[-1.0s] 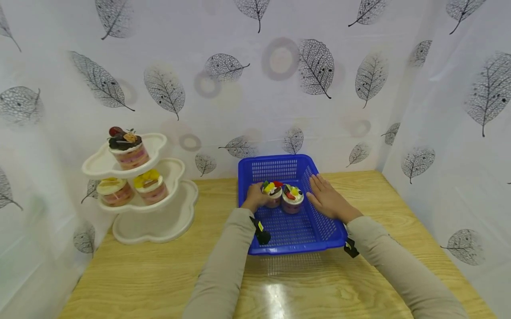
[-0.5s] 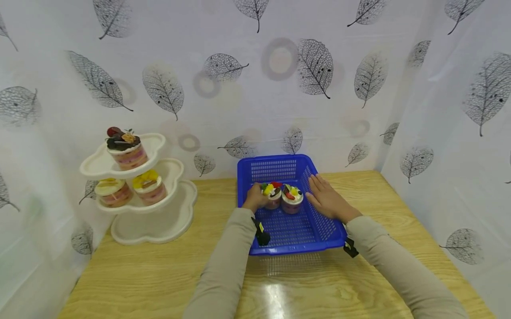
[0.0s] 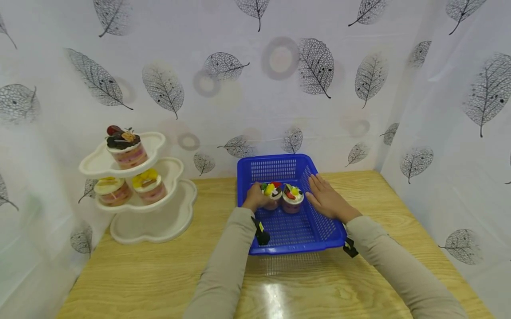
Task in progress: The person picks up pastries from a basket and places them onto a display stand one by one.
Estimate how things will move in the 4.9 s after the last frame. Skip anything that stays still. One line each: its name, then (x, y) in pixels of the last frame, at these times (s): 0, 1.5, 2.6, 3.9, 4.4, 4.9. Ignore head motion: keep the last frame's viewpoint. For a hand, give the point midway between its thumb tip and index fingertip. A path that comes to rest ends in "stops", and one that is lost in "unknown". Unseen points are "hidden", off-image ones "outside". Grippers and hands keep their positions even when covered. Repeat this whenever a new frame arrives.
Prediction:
fruit-topped cupcake with green, yellow and red decorations: (271, 195) (272, 175) (225, 175) (183, 217) (154, 223) (130, 225)
left hand: (269, 195) (270, 174) (222, 174) (179, 219) (150, 223) (130, 222)

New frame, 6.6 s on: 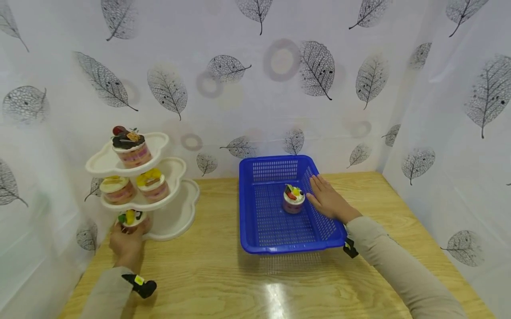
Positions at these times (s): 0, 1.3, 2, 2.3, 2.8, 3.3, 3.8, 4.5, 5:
left hand: (138, 220) (208, 211) (265, 168) (275, 165) (285, 177) (291, 188) (293, 197) stops

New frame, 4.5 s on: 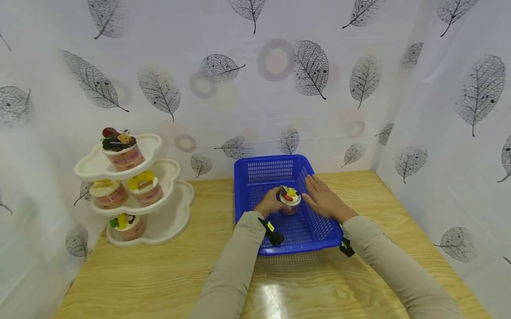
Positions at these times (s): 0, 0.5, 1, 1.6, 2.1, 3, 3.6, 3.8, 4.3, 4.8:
fruit-topped cupcake with chocolate stick: (289, 200) (288, 200) (286, 190) (262, 182) (232, 183) (195, 211) (168, 220) (163, 221) stops
left hand: (288, 200) (288, 199) (285, 190) (260, 180) (229, 181) (191, 211) (166, 220) (161, 220) stops

